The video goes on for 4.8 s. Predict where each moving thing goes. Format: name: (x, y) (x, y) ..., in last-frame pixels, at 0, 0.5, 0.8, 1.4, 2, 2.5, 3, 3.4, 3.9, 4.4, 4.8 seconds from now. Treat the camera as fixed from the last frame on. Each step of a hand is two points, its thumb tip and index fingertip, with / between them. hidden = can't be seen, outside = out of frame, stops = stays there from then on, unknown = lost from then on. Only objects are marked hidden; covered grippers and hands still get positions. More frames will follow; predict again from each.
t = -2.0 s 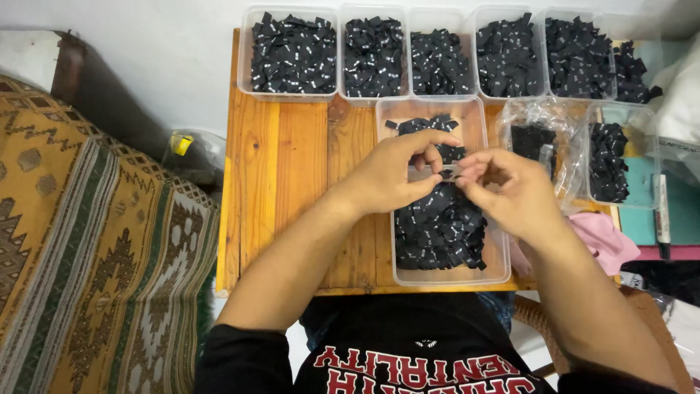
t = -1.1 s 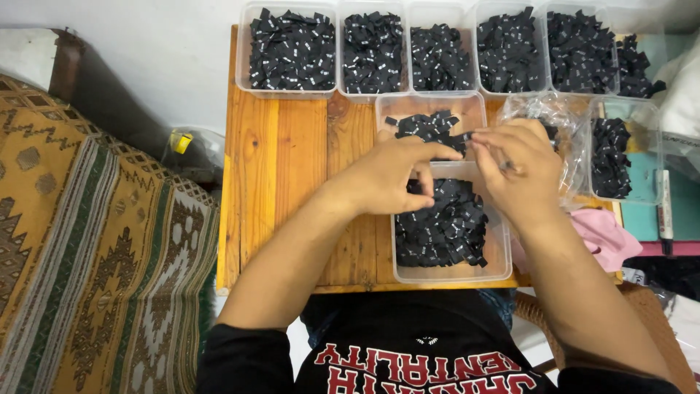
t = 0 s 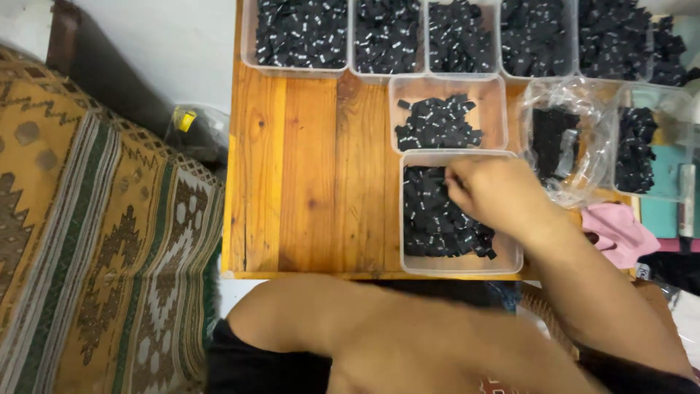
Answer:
small black fabric label: hidden (465, 173) (458, 152) (476, 133) hidden hidden hidden hidden hidden hidden hidden
small black fabric label: hidden hidden hidden hidden hidden hidden (455, 170) (455, 154) hidden hidden hidden
small black fabric label: hidden hidden hidden hidden hidden hidden hidden hidden (462, 166) (460, 152) hidden
left hand: (442, 368)/(540, 333) (453, 274)/(490, 242) (468, 236)/(487, 221) (480, 214)/(475, 236) (449, 116)/(452, 114) (447, 120)/(451, 117) (453, 171)/(458, 164) (449, 155)/(461, 141) (455, 161)/(448, 158) (453, 146)/(447, 145) (459, 169)/(453, 166)
right hand: (449, 182)/(458, 180) (456, 180)/(459, 177) (474, 158)/(471, 153) (488, 133)/(483, 138) (450, 179)/(450, 172) (453, 186)/(455, 180) (462, 184)/(455, 179) (465, 183)/(458, 180) (465, 177)/(462, 179) (466, 178)/(462, 180) (470, 173)/(461, 179)

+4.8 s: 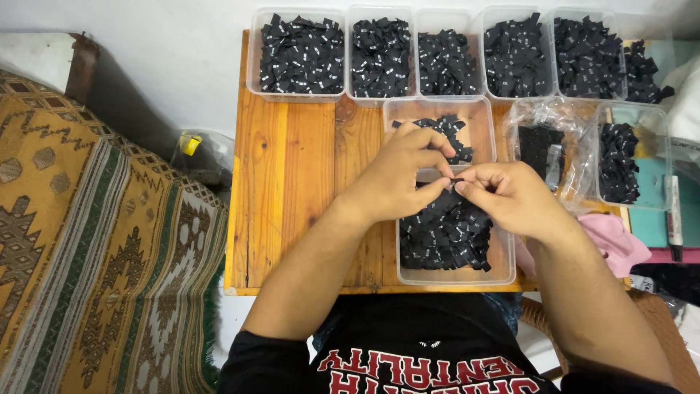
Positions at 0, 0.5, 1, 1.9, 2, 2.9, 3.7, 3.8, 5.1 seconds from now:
left hand: (450, 184)/(444, 181) (439, 166)/(437, 163) (455, 182)/(456, 180) (426, 136)/(430, 136) (419, 130)/(425, 128) (405, 124)/(411, 121) (420, 135)/(428, 129) (420, 135)/(428, 129) (436, 190)/(453, 162)
right hand: (461, 188)/(453, 194) (463, 187)/(457, 194) (457, 189)/(454, 197) (457, 183)/(458, 183) (461, 160)/(465, 158) (431, 147)/(429, 142) (460, 201)/(466, 201) (465, 193)/(466, 201) (454, 197)/(458, 195)

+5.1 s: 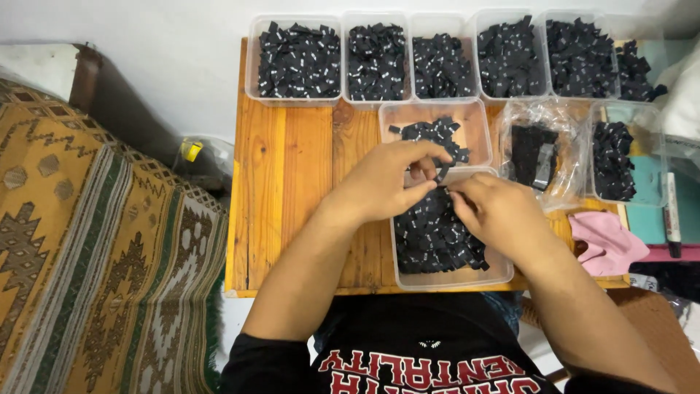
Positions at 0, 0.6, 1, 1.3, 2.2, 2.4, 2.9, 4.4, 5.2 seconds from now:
small black fabric label: hidden hidden hidden (437, 190) (442, 189) (443, 190) (453, 178) hidden hidden
left hand: (432, 188)/(448, 160) (428, 152)/(437, 142) (429, 156)/(434, 149) (435, 199)/(429, 188) (435, 192)/(427, 193) (436, 191)/(428, 194) (438, 190)/(429, 192) (428, 150)/(433, 138) (442, 203)/(438, 200)
right hand: (451, 195)/(455, 194) (438, 207)/(440, 196) (437, 200)/(436, 192) (448, 200)/(443, 192) (454, 217)/(450, 209) (450, 224)/(449, 200) (459, 191)/(452, 192) (427, 211)/(424, 203) (446, 202)/(448, 198)

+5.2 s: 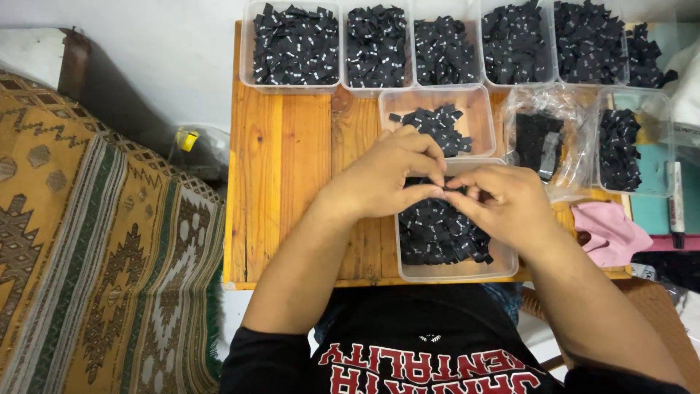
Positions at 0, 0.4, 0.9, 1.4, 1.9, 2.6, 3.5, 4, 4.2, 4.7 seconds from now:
small black fabric label: (450, 187) (444, 188) (446, 184) (449, 183) (441, 162) (438, 159) hidden hidden hidden hidden
left hand: (444, 195)/(439, 192) (440, 194)/(435, 191) (439, 190)/(433, 194) (442, 187)/(438, 192) (438, 166)/(437, 164) (433, 161)/(441, 159) (418, 134)/(432, 113) (421, 135)/(431, 127) (422, 136)/(432, 129) (431, 145)/(436, 140)
right hand: (447, 194)/(449, 189) (449, 197)/(450, 191) (538, 153)/(539, 154) (471, 202)/(470, 168) (476, 186)/(477, 183) (479, 157)/(482, 162) (451, 185)/(448, 176) (443, 199)/(448, 188) (445, 200)/(447, 193) (438, 195)/(437, 188)

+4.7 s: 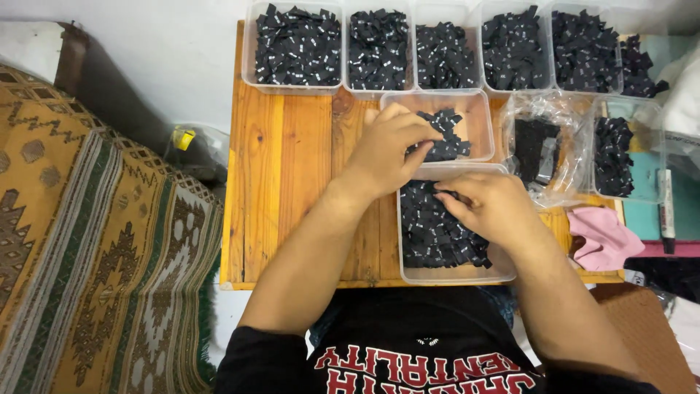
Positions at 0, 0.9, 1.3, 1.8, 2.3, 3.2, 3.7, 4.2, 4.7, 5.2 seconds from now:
small black fabric label: hidden hidden hidden hidden hidden (437, 186) (456, 189) (465, 190) (462, 185) hidden
left hand: (433, 147)/(438, 143) (441, 166)/(440, 171) (421, 139)/(434, 122) (423, 136)/(436, 122) (424, 136)/(436, 120) (443, 197)/(435, 184) (430, 156)/(432, 155) (424, 142)/(430, 143) (456, 189)/(453, 187) (447, 189)/(444, 191)
right hand: (438, 197)/(438, 191) (441, 197)/(451, 180) (440, 203)/(436, 190) (443, 213)/(442, 210) (438, 217)/(448, 208) (439, 190)/(440, 184) (461, 195)/(454, 157) (468, 200)/(462, 160) (462, 196)/(471, 147) (480, 182)/(479, 155)

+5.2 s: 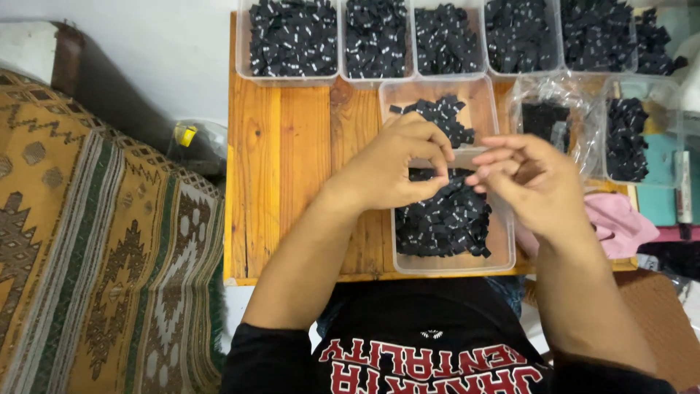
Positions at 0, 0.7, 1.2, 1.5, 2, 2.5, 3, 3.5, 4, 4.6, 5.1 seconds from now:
left hand: (448, 182)/(444, 183) (443, 158)/(443, 148) (439, 154)/(440, 147) (439, 148)/(438, 142) (437, 139)/(441, 136) (436, 137)/(443, 135) (439, 145)/(440, 145) (445, 172)/(440, 173) (439, 133)/(429, 124) (443, 182)/(432, 186) (447, 178)/(434, 178)
right hand: (482, 173)/(482, 144) (428, 231)/(429, 198) (441, 225)/(422, 207) (442, 218)/(425, 194) (463, 217)/(453, 205) (456, 198)/(445, 193) (459, 208)/(436, 188) (459, 178)/(450, 146) (441, 208)/(440, 196) (453, 189)/(457, 192) (458, 186)/(457, 188)

